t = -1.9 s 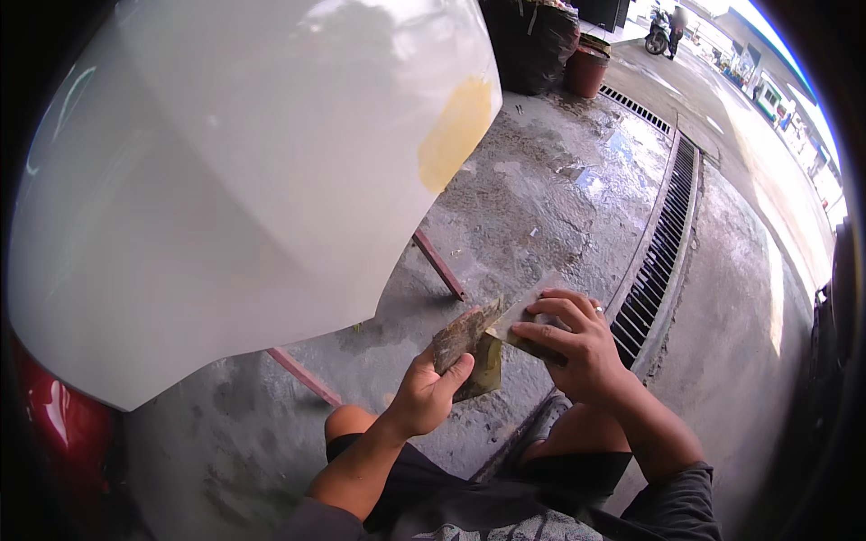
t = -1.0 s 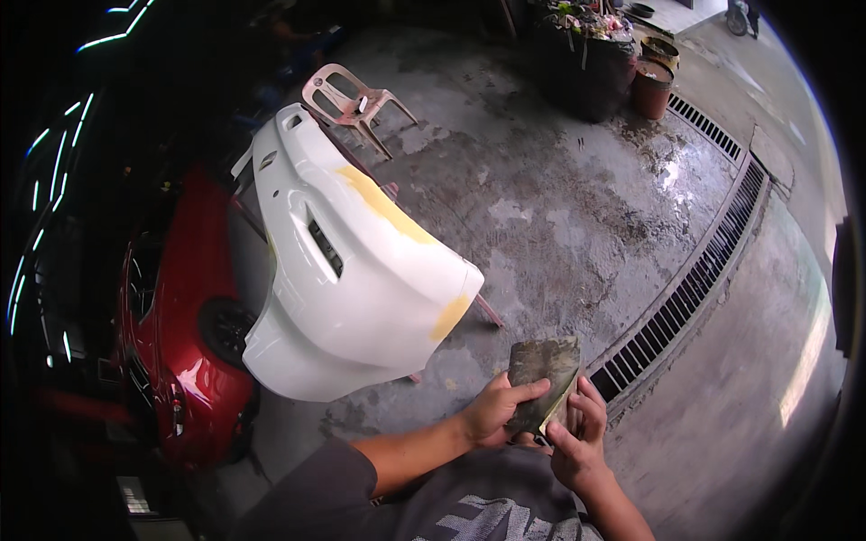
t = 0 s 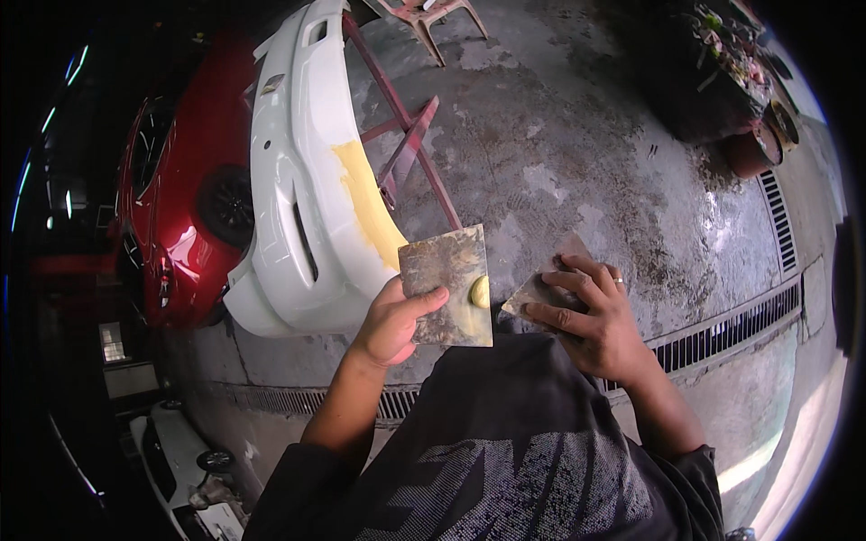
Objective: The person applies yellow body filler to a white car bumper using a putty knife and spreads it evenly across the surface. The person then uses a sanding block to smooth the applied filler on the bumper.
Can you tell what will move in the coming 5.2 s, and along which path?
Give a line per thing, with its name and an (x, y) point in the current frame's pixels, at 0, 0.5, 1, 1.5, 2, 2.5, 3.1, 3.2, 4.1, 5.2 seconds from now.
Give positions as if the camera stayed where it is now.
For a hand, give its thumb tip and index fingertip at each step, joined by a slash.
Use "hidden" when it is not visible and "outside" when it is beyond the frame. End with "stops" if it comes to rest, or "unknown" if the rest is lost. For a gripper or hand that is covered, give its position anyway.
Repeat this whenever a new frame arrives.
stained metal filler mixing plate: (447, 287) (462, 276) (426, 277) (285, 277) (303, 294) (301, 296) (300, 299) stops
dark metal putty spreader: (551, 288) (560, 235) (510, 255) (452, 274) (425, 260) (426, 262) (419, 270) (418, 272) (429, 279) (437, 288)
left hand: (442, 291)/(457, 265) (458, 286)/(461, 250) (408, 284)/(410, 252) (270, 277)/(285, 242) (294, 295)/(296, 272) (291, 295)/(296, 270) (290, 296)/(298, 269) (291, 296)/(297, 269) (288, 293)/(298, 267) (288, 291)/(294, 263)
right hand: (562, 328)/(534, 307) (593, 297)/(553, 285) (533, 303)/(496, 294) (460, 277)/(448, 264) (435, 270)/(422, 258) (434, 272)/(422, 259) (421, 285)/(415, 262) (420, 286)/(414, 264) (434, 292)/(425, 272) (441, 301)/(433, 279)

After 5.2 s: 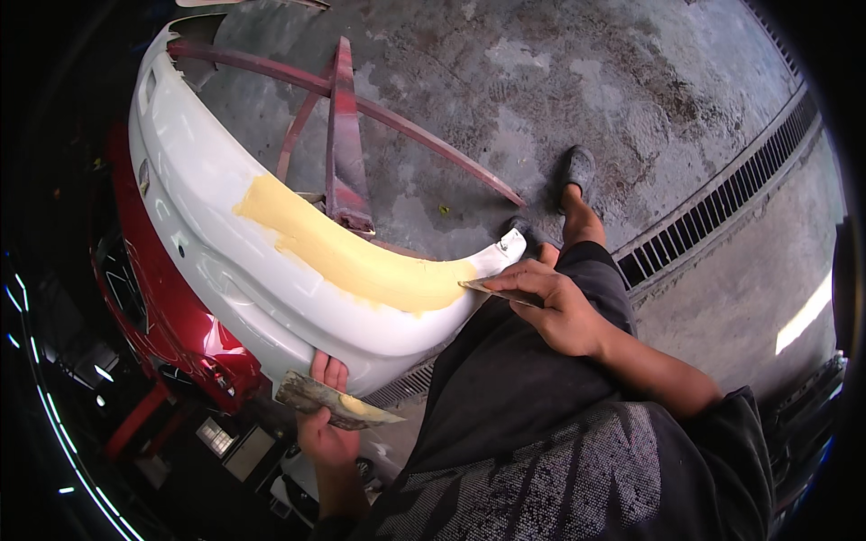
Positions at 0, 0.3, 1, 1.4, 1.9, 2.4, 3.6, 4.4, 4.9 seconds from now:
dark metal putty spreader: (501, 291) (489, 265) (494, 306) (473, 267) (473, 300) (460, 271) (450, 272) (451, 264) (437, 282)
left hand: (322, 410)/(304, 354) (323, 412)/(309, 354) (320, 412)/(312, 353) (321, 413)/(314, 352) (324, 414)/(313, 351) (327, 416)/(319, 352) stops
right hand: (514, 305)/(488, 281) (506, 280)/(481, 262) (508, 320)/(485, 291) (494, 281)/(465, 261) (490, 320)/(463, 288) (478, 289)/(454, 266) (472, 297)/(441, 269) (469, 286)/(447, 258) (449, 311)/(432, 273)

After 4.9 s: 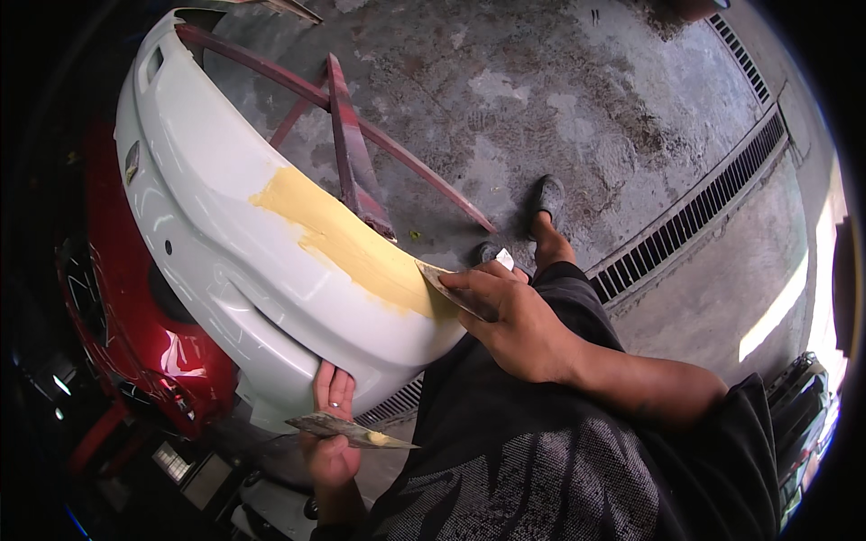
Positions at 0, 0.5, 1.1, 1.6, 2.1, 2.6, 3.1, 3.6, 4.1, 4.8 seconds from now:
dark metal putty spreader: (455, 291) (466, 280) (473, 309) (461, 286) (483, 283) (497, 289) (468, 326) (459, 283) (488, 280) (485, 319)
right hand: (468, 318)/(449, 283) (483, 300)/(461, 279) (486, 330)/(463, 293) (475, 310)/(457, 284) (498, 302)/(475, 279) (506, 317)/(481, 286) (485, 349)/(460, 313) (480, 312)/(457, 277) (499, 308)/(480, 275) (497, 331)/(477, 294)

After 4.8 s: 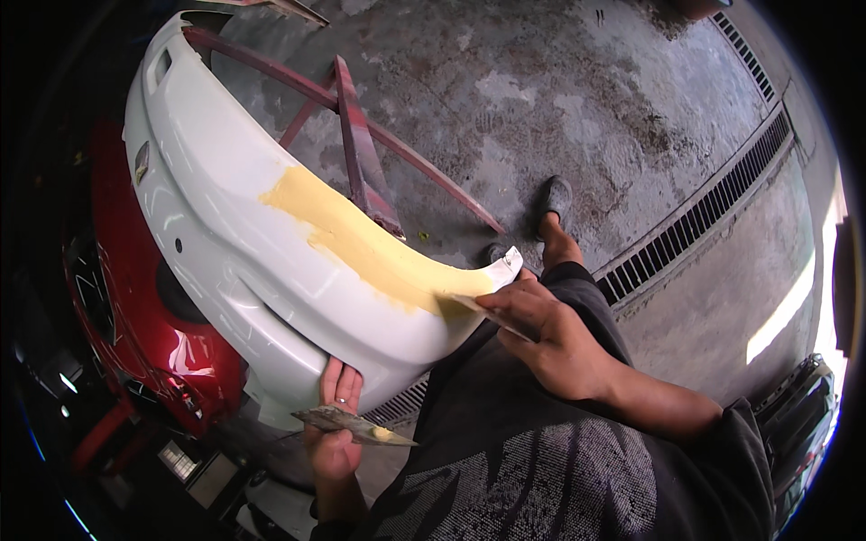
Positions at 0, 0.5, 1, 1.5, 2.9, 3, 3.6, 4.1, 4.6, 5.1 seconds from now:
stained metal filler mixing plate: (349, 425) (345, 423) (345, 422) (344, 424) (705, 287) (657, 305) (611, 296) (670, 231) (784, 268) (669, 308)
dark metal putty spreader: (491, 315) (490, 279) (511, 276) (500, 295) (742, 189) (735, 160) (672, 128) (600, 53) outside outside
left hand: (346, 435)/(331, 363) (342, 431)/(329, 358) (341, 432)/(328, 358) (343, 431)/(328, 360) (713, 305)/(700, 261) (662, 318)/(643, 286) (612, 317)/(568, 269) (688, 261)/(625, 246) (779, 302)/(781, 281) (659, 341)/(622, 314)
right hand: (503, 327)/(484, 290) (504, 294)/(481, 272) (527, 301)/(501, 275) (516, 314)/(492, 287) (750, 206)/(733, 175) (748, 178)/(728, 146) (737, 174)/(726, 217) (675, 56)/(668, 90) outside outside

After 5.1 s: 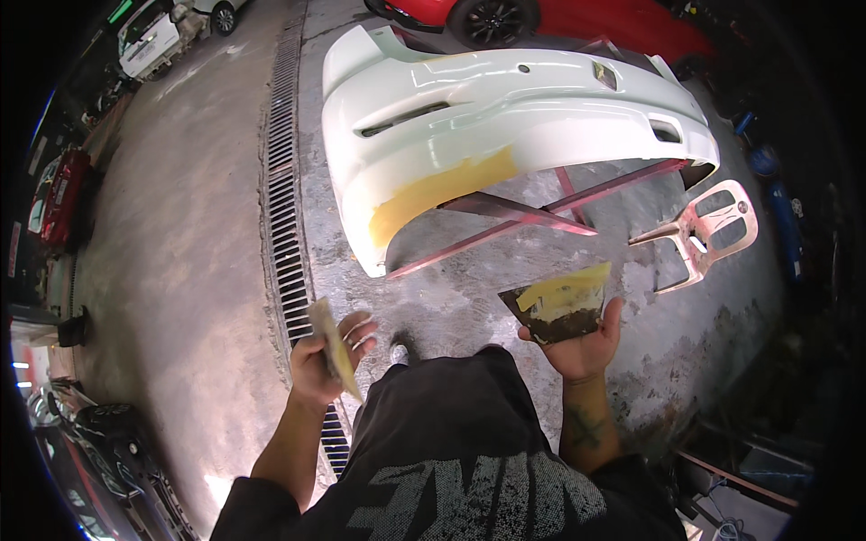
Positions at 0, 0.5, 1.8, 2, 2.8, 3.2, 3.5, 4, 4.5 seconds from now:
stained metal filler mixing plate: (334, 350) (401, 331) (410, 235) stops
dark metal putty spreader: (559, 303) (578, 268) (536, 173) (533, 164) (539, 165) (538, 178) (525, 162) (529, 168) (534, 184)
left hand: (317, 338)/(340, 318) (386, 327)/(397, 287) (399, 237)/(406, 205) (397, 240)/(404, 207) stops
right hand: (616, 298)/(572, 272) (609, 263)/(582, 242) (526, 206)/(517, 188) (524, 200)/(514, 182) (524, 197)/(517, 177) (524, 206)/(516, 187) (512, 198)/(503, 176) (516, 205)/(508, 185) (524, 217)/(515, 199)

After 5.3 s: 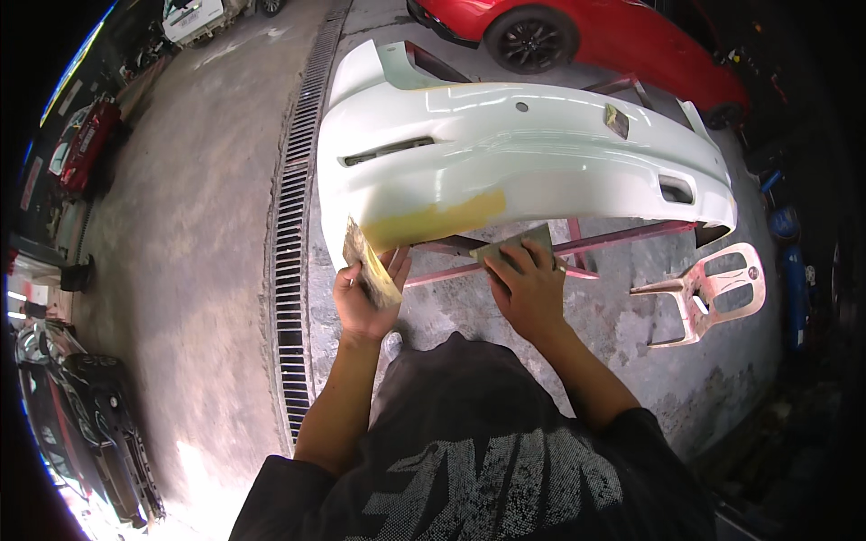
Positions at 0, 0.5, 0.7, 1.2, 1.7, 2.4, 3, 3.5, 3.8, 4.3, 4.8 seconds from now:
stained metal filler mixing plate: (369, 265) (422, 336) (421, 331) (359, 344) (319, 344) (332, 289) (337, 282) stops
dark metal putty spreader: (516, 250) (467, 346) (460, 359) (488, 340) (372, 352) (468, 212) (475, 237) (477, 237) (460, 222) (443, 228) (435, 238)
left hand: (355, 266)/(381, 234) (412, 337)/(431, 318) (430, 342)/(446, 322) (349, 347)/(361, 325) (312, 343)/(329, 319) (318, 288)/(346, 269) (325, 280)/(356, 259) stops
right hand: (497, 278)/(494, 256) (476, 400)/(463, 356) (472, 423)/(456, 378) (474, 380)/(467, 356) (372, 405)/(352, 388) (447, 247)/(439, 222) (452, 263)/(446, 240) (456, 260)/(449, 236) (438, 249)/(432, 224) (421, 253)/(416, 228) (414, 266)/(406, 243)

